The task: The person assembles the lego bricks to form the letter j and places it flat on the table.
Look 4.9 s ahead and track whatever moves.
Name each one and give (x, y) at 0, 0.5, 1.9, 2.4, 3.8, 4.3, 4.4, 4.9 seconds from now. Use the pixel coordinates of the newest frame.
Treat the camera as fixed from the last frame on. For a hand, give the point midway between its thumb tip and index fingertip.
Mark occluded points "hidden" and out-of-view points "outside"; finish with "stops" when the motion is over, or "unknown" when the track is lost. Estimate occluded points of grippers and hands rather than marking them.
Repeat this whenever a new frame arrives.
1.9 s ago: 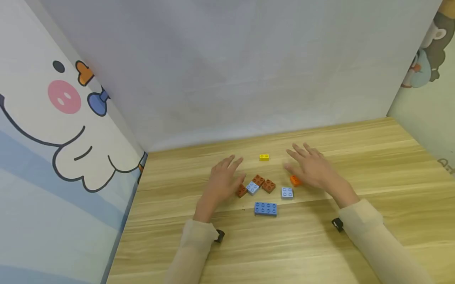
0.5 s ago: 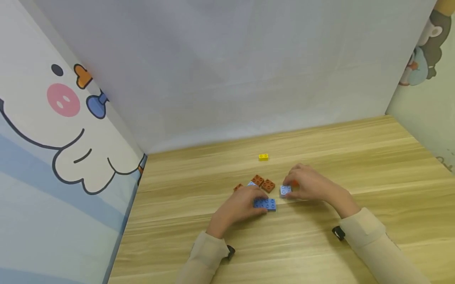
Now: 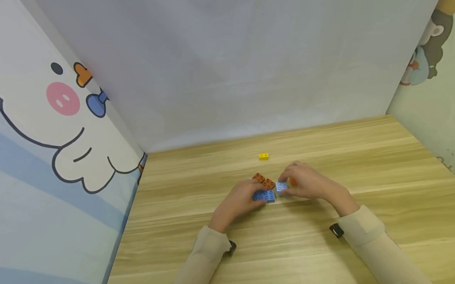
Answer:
brown square lego brick: hidden hidden hidden (241, 187) (248, 188) (253, 191) stops
left hand: (262, 193) (263, 191) (262, 190) (246, 184) (249, 187) (252, 190) stops

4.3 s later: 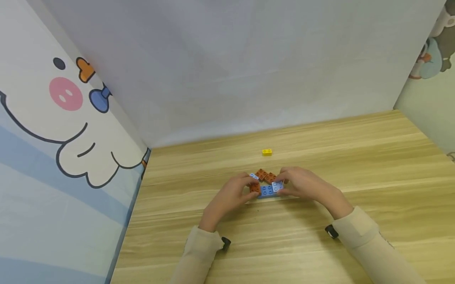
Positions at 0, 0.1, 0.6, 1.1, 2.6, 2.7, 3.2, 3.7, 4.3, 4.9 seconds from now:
orange square lego brick: hidden hidden hidden hidden (301, 171) (301, 171) (300, 173) (298, 173) (283, 177) (274, 185)
left hand: (255, 186) (255, 187) (256, 187) (256, 187) (262, 190) stops
right hand: (271, 186) (271, 186) (271, 186) (271, 186) (267, 186) (270, 181) (290, 171) (289, 173) (275, 177) (267, 186)

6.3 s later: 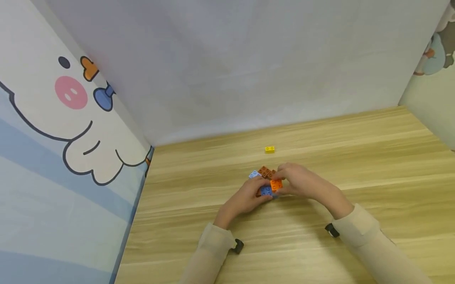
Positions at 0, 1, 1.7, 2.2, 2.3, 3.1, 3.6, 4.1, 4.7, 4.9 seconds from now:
right hand: (269, 185) (271, 166) (268, 173) (268, 172) (268, 172) (270, 170) (267, 177) (267, 181) stops

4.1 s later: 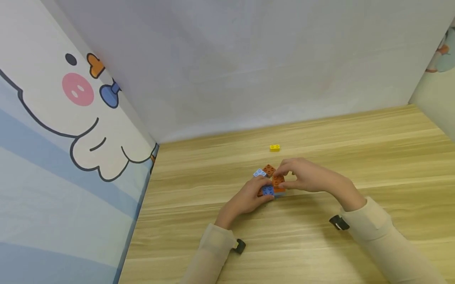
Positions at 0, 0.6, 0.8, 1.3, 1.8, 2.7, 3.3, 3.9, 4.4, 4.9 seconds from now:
brown square lego brick: (269, 170) (269, 170) (269, 170) (269, 170) (269, 170) (269, 170) (269, 170) (270, 169) (276, 165) (278, 167)
right hand: (271, 181) (271, 182) (271, 182) (270, 182) (268, 179) (264, 166) (263, 168) (266, 168) (271, 165) (273, 166)

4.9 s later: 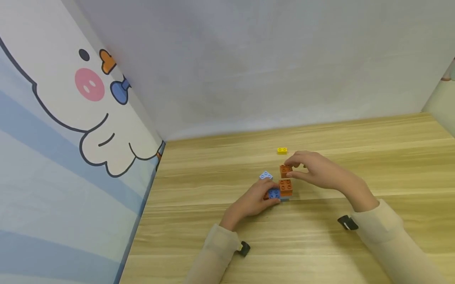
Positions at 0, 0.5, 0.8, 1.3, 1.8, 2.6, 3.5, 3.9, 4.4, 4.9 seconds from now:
brown square lego brick: (286, 171) (285, 181) stops
right hand: (280, 170) (278, 180) (278, 182) (278, 184) (278, 185) (279, 184) (271, 166) (267, 169) (262, 171) (261, 173)

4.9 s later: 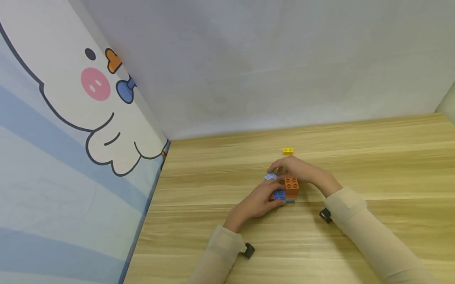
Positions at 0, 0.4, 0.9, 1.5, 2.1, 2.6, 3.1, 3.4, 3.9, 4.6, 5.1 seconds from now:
light blue square lego brick: (271, 177) (275, 174) (283, 171) (288, 169) (291, 178) (291, 181) stops
left hand: (279, 192) (280, 192) (280, 193) (280, 193) (280, 193) (280, 193) (280, 193) (280, 193) (280, 193) (280, 192) (270, 193)
right hand: (266, 174) (271, 172) (278, 169) (285, 166) (286, 174) (286, 179) (286, 180) (286, 182) (285, 181) (286, 181) (289, 184)

